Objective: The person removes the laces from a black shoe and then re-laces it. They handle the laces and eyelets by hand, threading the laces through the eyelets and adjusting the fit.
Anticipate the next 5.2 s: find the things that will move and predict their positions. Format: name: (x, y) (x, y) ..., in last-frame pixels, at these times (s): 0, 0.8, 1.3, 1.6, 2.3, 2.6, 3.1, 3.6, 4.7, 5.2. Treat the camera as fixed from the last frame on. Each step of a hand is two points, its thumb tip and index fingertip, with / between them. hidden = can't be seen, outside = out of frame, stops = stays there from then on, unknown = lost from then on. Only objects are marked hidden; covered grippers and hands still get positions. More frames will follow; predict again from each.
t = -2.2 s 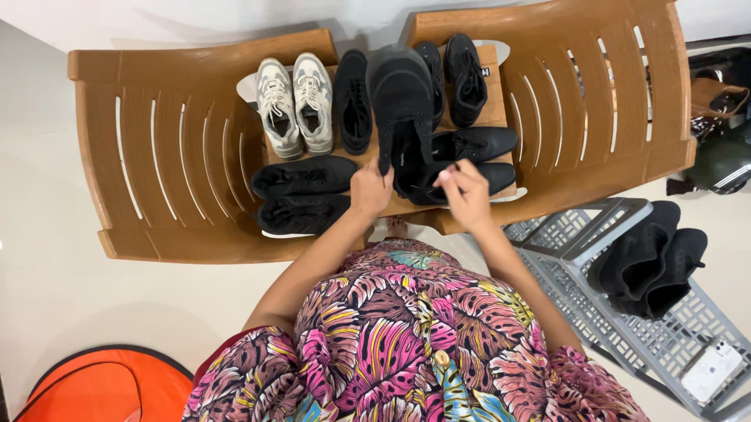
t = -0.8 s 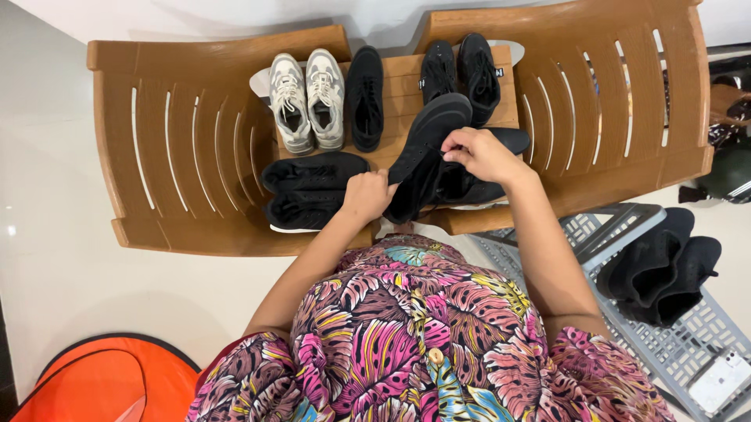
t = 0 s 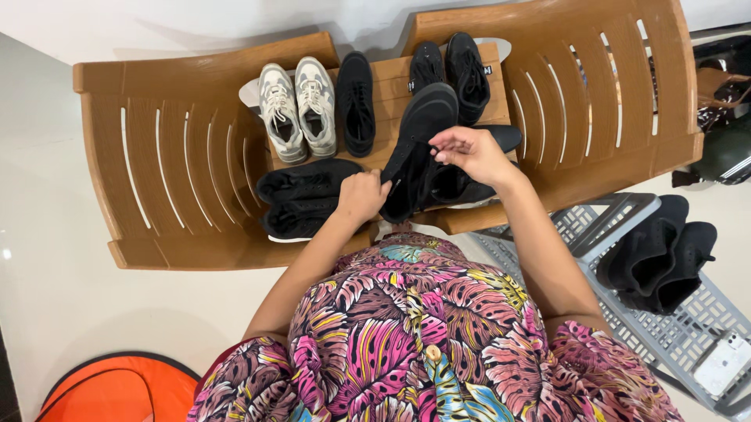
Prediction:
black sneaker: (418, 150) (416, 140) (400, 128) (398, 127) (394, 125) (393, 124) (395, 124) (400, 125) (407, 132) (403, 128)
black shoelace: (429, 148) (435, 133) (413, 122) (408, 122) (414, 123) (413, 126) (409, 136) (411, 115) (421, 122) (419, 119)
left hand: (390, 183)/(376, 183) (393, 177)/(378, 180) (391, 175)/(377, 177) (390, 174)/(375, 176) (383, 169)/(370, 172) (382, 168)/(369, 175) (378, 166)/(366, 170) (383, 172)/(369, 172) stops
right hand: (441, 156)/(436, 145) (446, 139)/(444, 138) (414, 146)/(420, 122) (415, 148)/(416, 130) (416, 157)/(418, 139) (414, 155)/(417, 138) (405, 172)/(403, 170) (421, 124)/(416, 115) (435, 127)/(431, 119) (429, 124)/(429, 115)

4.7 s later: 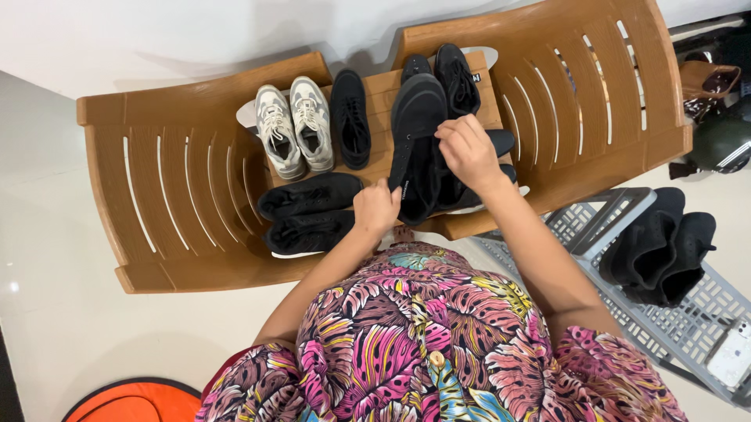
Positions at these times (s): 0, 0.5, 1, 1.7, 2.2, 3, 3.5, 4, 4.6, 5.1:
black sneaker: (417, 147) (412, 142) (410, 141) (399, 136) (394, 138) (402, 192) (398, 188) stops
black shoelace: (432, 136) (429, 133) (434, 138) (413, 158) (405, 166) (451, 184) (446, 190) (419, 184) (419, 181) (432, 173)
left hand: (399, 188)/(385, 189) (398, 186)/(385, 189) (399, 185)/(385, 185) (392, 180)/(380, 182) (390, 179)/(379, 180) (398, 211)/(392, 218) (401, 198)/(392, 187) (407, 179)/(415, 182) (389, 161)/(395, 166) (431, 186)/(435, 177)
right hand: (445, 140)/(441, 133) (439, 137)/(438, 129) (441, 143)/(443, 137) (418, 177)/(420, 178) (404, 187)/(414, 185) (459, 167)/(452, 182) (449, 177)/(437, 177) (435, 190)/(434, 196) (447, 189)/(443, 189) (441, 176)/(437, 167)

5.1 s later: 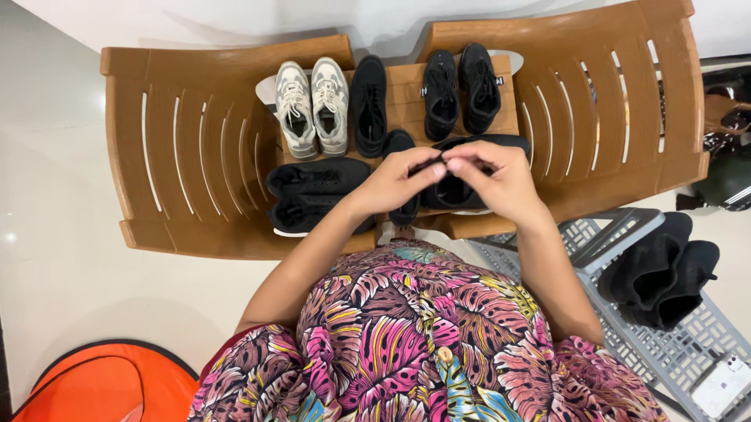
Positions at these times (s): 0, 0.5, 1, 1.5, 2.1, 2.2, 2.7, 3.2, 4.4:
black sneaker: (400, 176) (400, 176) (400, 176) (409, 175) (425, 176) (430, 177) (479, 165) (479, 174) (474, 169)
black shoelace: (441, 159) (423, 149) (504, 127) (478, 172) (479, 170) (480, 169) (465, 225) (458, 231) (448, 176)
left hand: (439, 172)/(443, 164) (412, 159)/(415, 146) (427, 197)/(433, 195) (407, 185)/(391, 176) (417, 177)/(404, 173) (418, 179)/(410, 172) (454, 176)/(452, 165) (448, 174)/(448, 165) (447, 174)/(442, 167)
right hand: (450, 163)/(447, 153) (453, 154)/(446, 150) (546, 129)/(537, 133) (486, 161)/(482, 161) (487, 159)/(497, 162) (488, 158)/(499, 158) (482, 159)/(473, 154) (483, 170)/(466, 163) (450, 175)/(454, 168)

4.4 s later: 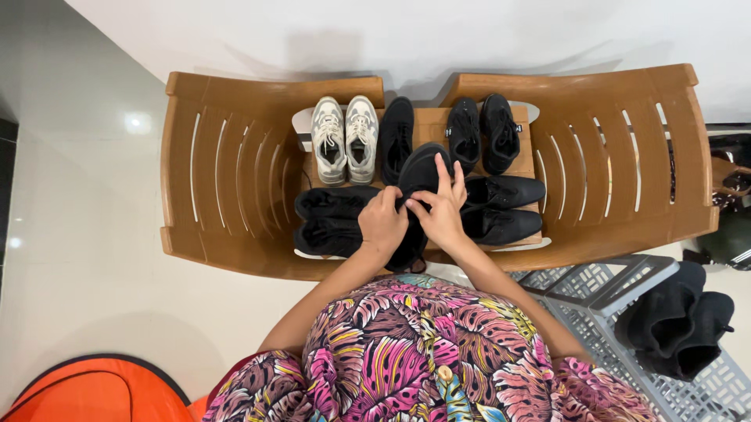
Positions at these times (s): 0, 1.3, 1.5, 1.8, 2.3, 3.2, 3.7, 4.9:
black sneaker: (415, 197) (410, 184) (410, 184) (409, 179) (408, 176) (424, 161) (424, 169) (407, 179)
black shoelace: (405, 205) (417, 186) (412, 187) (419, 209) (432, 220) (415, 182) (412, 190) (456, 176)
left hand: (404, 203)/(398, 195) (394, 191)/(386, 183) (396, 191)/(388, 182) (393, 188)/(384, 179) (389, 184)/(380, 176) (411, 181)/(405, 171) (410, 189)/(404, 182) (389, 185)/(385, 178)
right hand: (407, 204)/(412, 198) (436, 190)/(438, 182) (413, 192)/(417, 183) (436, 223)/(442, 216) (448, 227)/(455, 223) (423, 186)/(428, 179) (423, 198)/(427, 196) (518, 176)/(516, 194)

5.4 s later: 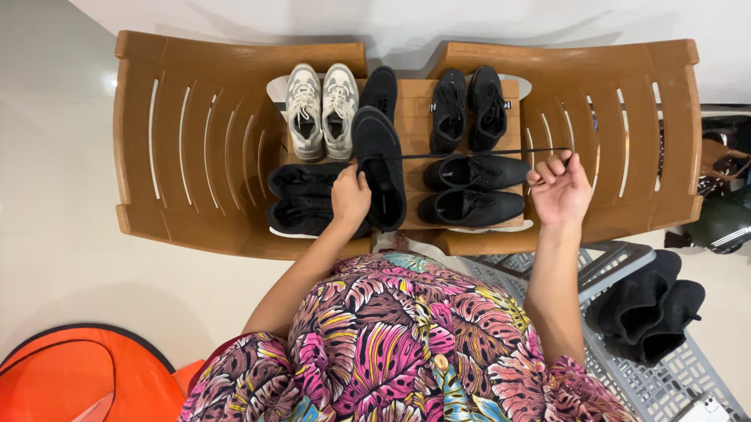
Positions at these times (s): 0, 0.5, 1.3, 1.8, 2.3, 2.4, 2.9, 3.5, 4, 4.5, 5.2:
black sneaker: (380, 168) (390, 174) (399, 190) (402, 193) (406, 194) (407, 193) (406, 194) (403, 187) (402, 189) (399, 192) (396, 178)
black shoelace: (481, 154) (505, 141) (462, 188) (517, 100) (435, 183) (435, 180) (427, 179) (416, 185) (410, 184) (402, 182) (439, 159)
left hand: (361, 173)/(358, 166) (372, 175)/(368, 165) (379, 197)/(388, 190) (382, 198)/(392, 191) (383, 199)/(403, 191) (383, 201)/(405, 189) (385, 202)/(409, 184) (389, 201)/(406, 179) (390, 204)/(406, 182) (383, 197)/(392, 178) (384, 190)/(396, 173)
right hand: (578, 156)/(568, 158) (562, 156)/(579, 129) (503, 176)/(501, 177) (540, 118)/(551, 113) (435, 185)/(437, 181) (433, 185)/(436, 180) (424, 183)/(427, 180) (413, 190)/(421, 182) (415, 199)/(411, 183) (406, 196)/(406, 192) (483, 171)/(491, 158)

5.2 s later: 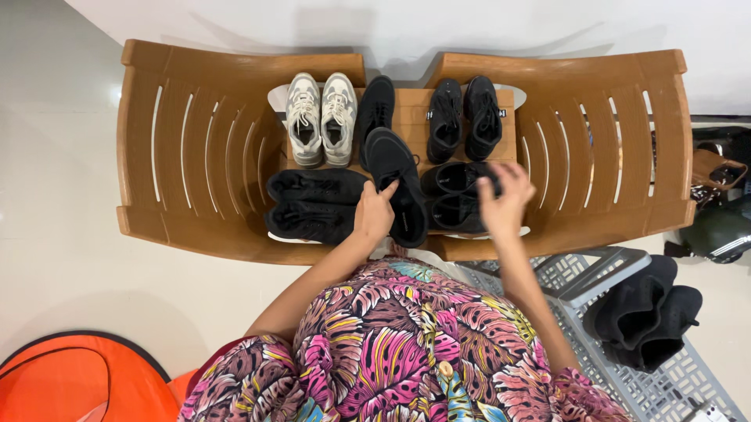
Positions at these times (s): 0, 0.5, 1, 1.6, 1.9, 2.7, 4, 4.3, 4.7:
black sneaker: (397, 186) (397, 178) (402, 179) (400, 187) (405, 187) (399, 197) (377, 173) (383, 177) (394, 181)
black shoelace: (440, 168) (410, 183) (425, 228) (422, 207) (394, 198) (400, 191) (406, 176) (394, 187) (418, 194)
left hand: (385, 199)/(397, 182) (384, 195)/(394, 179) (382, 197)/(395, 174) (385, 189)/(372, 178) (394, 198)/(383, 179) (384, 205)/(387, 187) (364, 182)/(360, 170) (368, 184)/(366, 172) (371, 185)/(372, 174)
right hand: (484, 180)/(492, 166) (412, 193)/(416, 193) (429, 237)/(432, 237) (435, 214)/(433, 208) (399, 204)/(405, 200) (403, 203)/(403, 203) (454, 180)/(446, 179) (402, 194)/(409, 184) (434, 197)/(429, 199)

